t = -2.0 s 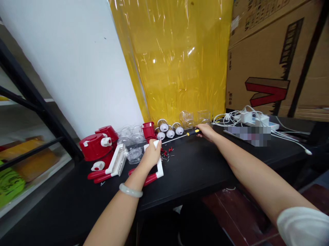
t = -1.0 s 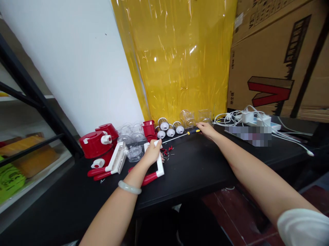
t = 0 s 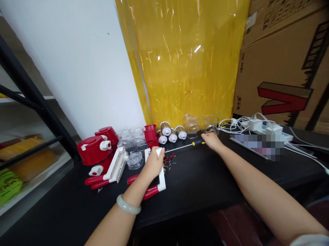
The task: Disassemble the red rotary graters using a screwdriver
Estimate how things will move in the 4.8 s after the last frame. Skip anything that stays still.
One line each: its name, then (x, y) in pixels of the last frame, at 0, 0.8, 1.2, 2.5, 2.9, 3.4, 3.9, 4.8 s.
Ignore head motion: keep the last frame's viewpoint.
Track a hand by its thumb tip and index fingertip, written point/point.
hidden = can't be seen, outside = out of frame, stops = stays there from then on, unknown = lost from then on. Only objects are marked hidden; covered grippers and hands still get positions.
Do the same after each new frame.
right hand: (202, 135)/(204, 142) (203, 133)/(203, 138) (200, 130)/(200, 139) (200, 133)/(202, 140) (198, 134)/(202, 140) (198, 130)/(199, 136) (200, 133)/(202, 139) (200, 131)/(203, 140)

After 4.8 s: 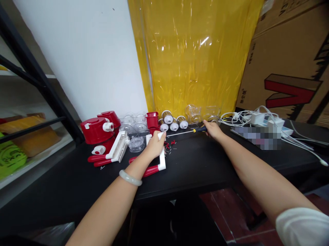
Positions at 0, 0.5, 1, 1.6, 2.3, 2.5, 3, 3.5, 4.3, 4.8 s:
white crank handle with red grip: (161, 161) (162, 161) (163, 161) (163, 160) (164, 162) (164, 162) (165, 162) (165, 164) (165, 166) (165, 167)
left hand: (166, 132)/(163, 134) (167, 133)/(164, 135) (167, 133)/(165, 136) (167, 133)/(166, 137) (167, 134)/(165, 136) (168, 134)/(165, 137) (169, 134)/(166, 137) (170, 135)/(167, 138) (170, 136)/(169, 140) (170, 137)/(169, 141)
right hand: (202, 120)/(203, 129) (203, 118)/(203, 118) (201, 122)/(204, 129) (203, 121)/(204, 120) (203, 118)/(205, 123) (203, 118)/(205, 120) (206, 116)/(206, 119) (207, 117)/(205, 120) (204, 121)/(206, 124) (207, 116)/(206, 123)

